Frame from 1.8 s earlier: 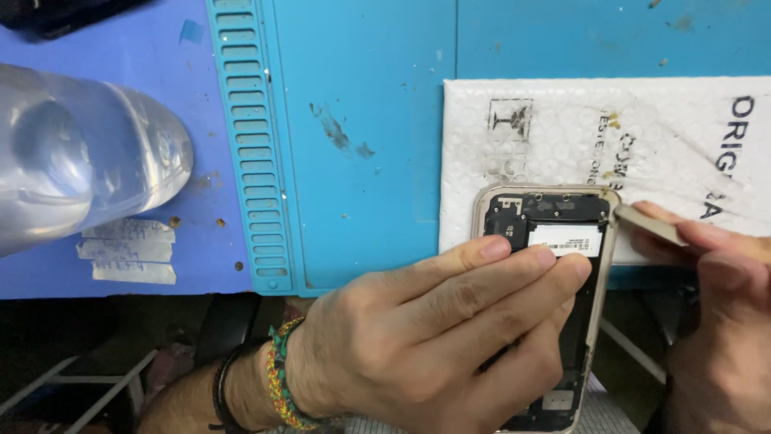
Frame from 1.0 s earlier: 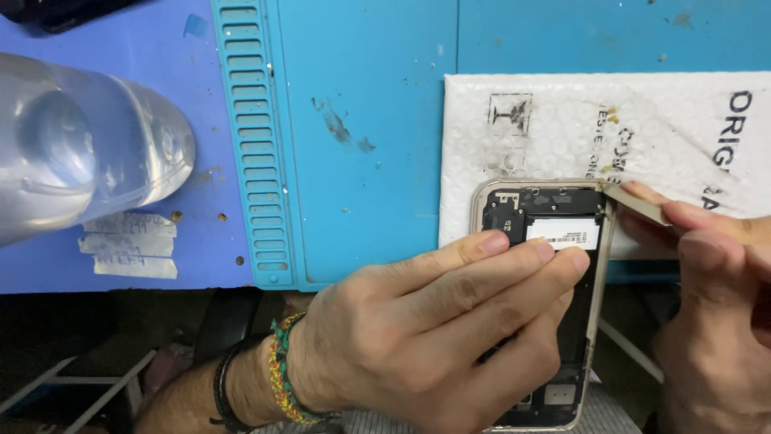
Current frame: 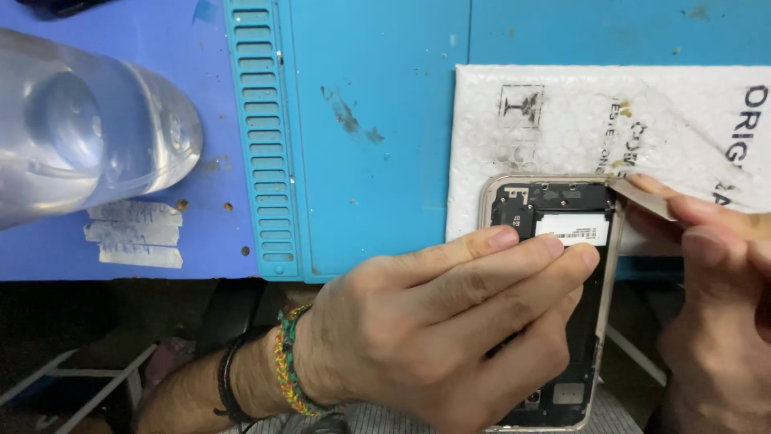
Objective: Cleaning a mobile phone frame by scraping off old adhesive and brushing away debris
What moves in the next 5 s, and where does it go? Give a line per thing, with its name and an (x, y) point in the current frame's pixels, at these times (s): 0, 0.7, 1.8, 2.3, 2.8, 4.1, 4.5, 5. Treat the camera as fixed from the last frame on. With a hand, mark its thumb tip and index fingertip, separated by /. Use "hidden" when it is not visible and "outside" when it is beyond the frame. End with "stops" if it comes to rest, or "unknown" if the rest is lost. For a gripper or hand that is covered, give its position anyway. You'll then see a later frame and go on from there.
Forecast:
left hand: (555, 331)/(564, 304) (557, 338)/(568, 314) (540, 325)/(562, 304) (536, 321)/(555, 307) (544, 327)/(564, 309) (538, 333)/(563, 306) (537, 335)/(556, 310) (543, 331)/(561, 313)
right hand: (712, 225)/(677, 210) (717, 224)/(685, 218) (711, 228)/(713, 239) (708, 240)/(743, 245) (712, 228)/(743, 241) (715, 225)/(686, 207) (701, 212)/(674, 198) (713, 211)/(700, 218)

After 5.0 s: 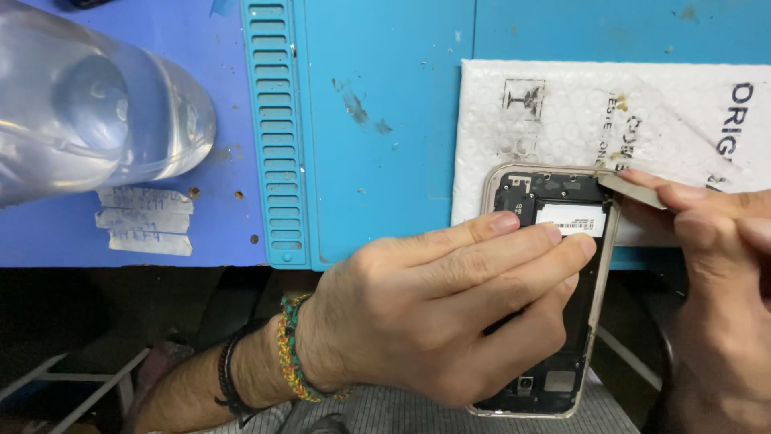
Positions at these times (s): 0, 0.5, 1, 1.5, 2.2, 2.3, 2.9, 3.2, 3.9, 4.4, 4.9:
smartphone with open back: (541, 289) (543, 288) (549, 288) (566, 290) (555, 298) (555, 297) (554, 297) (553, 303) (508, 307) (509, 298) (507, 297)
metal scraper tool: (648, 197) (655, 196) (686, 217) (655, 225) (653, 226) (654, 230) (653, 246) (655, 243) (625, 206) (625, 203) (632, 205)
left hand: (544, 306)/(560, 294) (541, 301)/(562, 291) (553, 303)/(572, 285) (593, 327)/(578, 309) (583, 338)/(566, 313) (583, 335)/(565, 316) (577, 337)/(558, 316) (577, 348)/(568, 314) (525, 310)/(528, 311) (529, 303)/(528, 303) (521, 305)/(528, 298)
right hand: (702, 203)/(690, 211) (704, 206)/(675, 203) (753, 249)/(704, 217) (667, 254)/(720, 258) (679, 236)/(668, 242) (672, 245)/(651, 218) (679, 254)/(651, 235) (670, 252)/(650, 222) (678, 280)/(696, 248) (684, 258)/(643, 214) (699, 252)/(653, 212)

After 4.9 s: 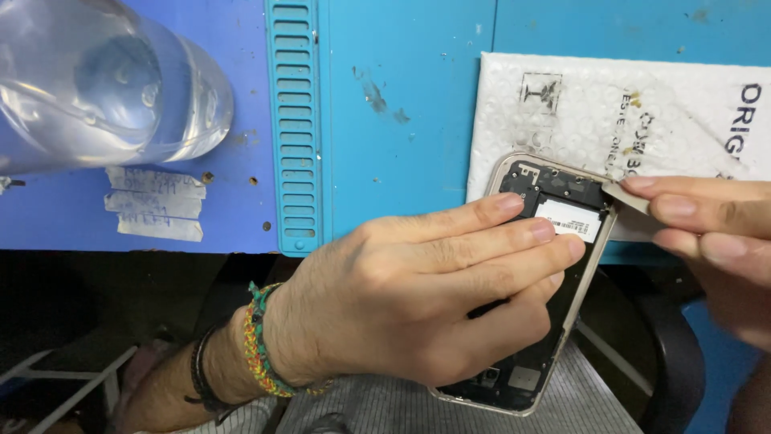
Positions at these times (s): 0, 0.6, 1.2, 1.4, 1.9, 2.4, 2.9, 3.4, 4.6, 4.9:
metal scraper tool: (636, 203) (642, 203) (622, 200) (631, 201) (628, 200) (628, 198) (627, 194) (645, 198) (647, 196) (620, 186)
left hand: (540, 288)/(544, 284) (534, 288)/(543, 288) (532, 285)/(540, 286) (538, 283)/(538, 289) (536, 288)/(541, 286) (536, 285)/(543, 285) (540, 288)/(550, 287) (535, 284)/(546, 286) (521, 288)/(547, 282) (527, 283)/(540, 287)
right hand: (703, 249)/(657, 210) (710, 249)/(671, 207) (693, 258)/(645, 208) (710, 268)/(714, 251) (693, 253)/(661, 212) (693, 250)/(685, 221) (688, 244)/(646, 203) (708, 253)/(670, 204) (713, 241)/(675, 204) (685, 233)/(641, 183)

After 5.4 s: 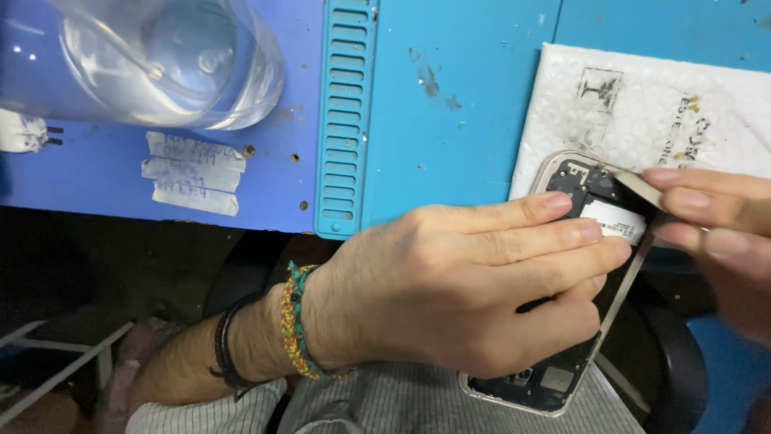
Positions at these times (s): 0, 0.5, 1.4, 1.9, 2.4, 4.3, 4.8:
smartphone with open back: (561, 282) (558, 283) (550, 285) (558, 285) (632, 340) (676, 43) (641, 55)
metal scraper tool: (651, 194) (652, 190) (598, 174) (593, 173) (769, 184) outside outside
left hand: (576, 282)/(575, 292) (574, 284)/(568, 290) (562, 287)/(552, 292) (586, 289)/(570, 290) (651, 311)/(675, 300) outside (405, 7)/outside
right hand: (712, 248)/(680, 203) (714, 239)/(679, 192) (642, 234)/(605, 173) (695, 134)/(651, 76) outside/(744, 209) unknown

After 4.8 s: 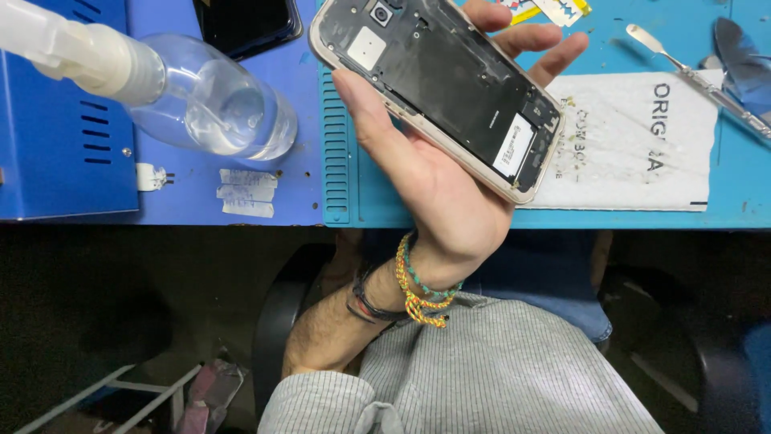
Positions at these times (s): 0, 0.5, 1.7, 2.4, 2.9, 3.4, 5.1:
smartphone with open back: (438, 87) (434, 98) (469, 82) (474, 95) (478, 88) (553, 124) (534, 167)
white cleaning brush: hidden (698, 200) (559, 227) (720, 84) (659, 138) (608, 237) (765, 90)
left hand: (337, 84)/(498, 16) (360, 133)/(490, 37) (326, 59)/(537, 13) (341, 50)/outside (361, 33)/outside (578, 108)/(574, 40) (545, 162)/(550, 79)

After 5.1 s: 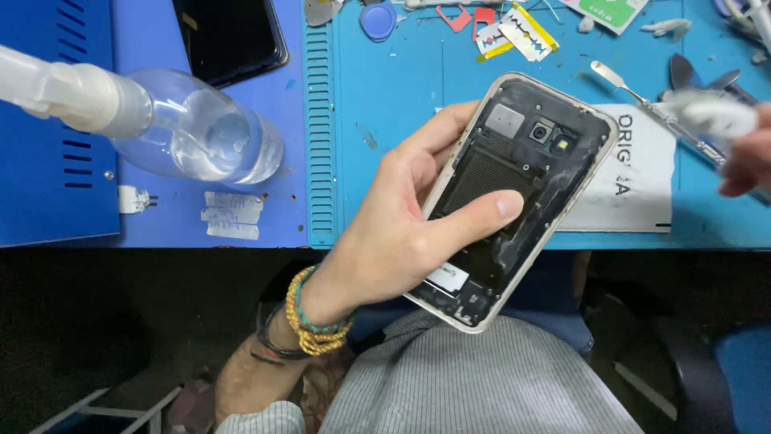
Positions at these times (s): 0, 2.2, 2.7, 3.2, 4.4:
smartphone with open back: (506, 203) (492, 226) (511, 258) (509, 250) (485, 115)
white cleaning brush: (723, 118) hidden (645, 168) (718, 85) (640, 204)
left hand: (515, 201)/(519, 120) (518, 229)/(521, 147) (546, 263)/(556, 195) (543, 266)/(555, 175) (505, 118)/(485, 59)

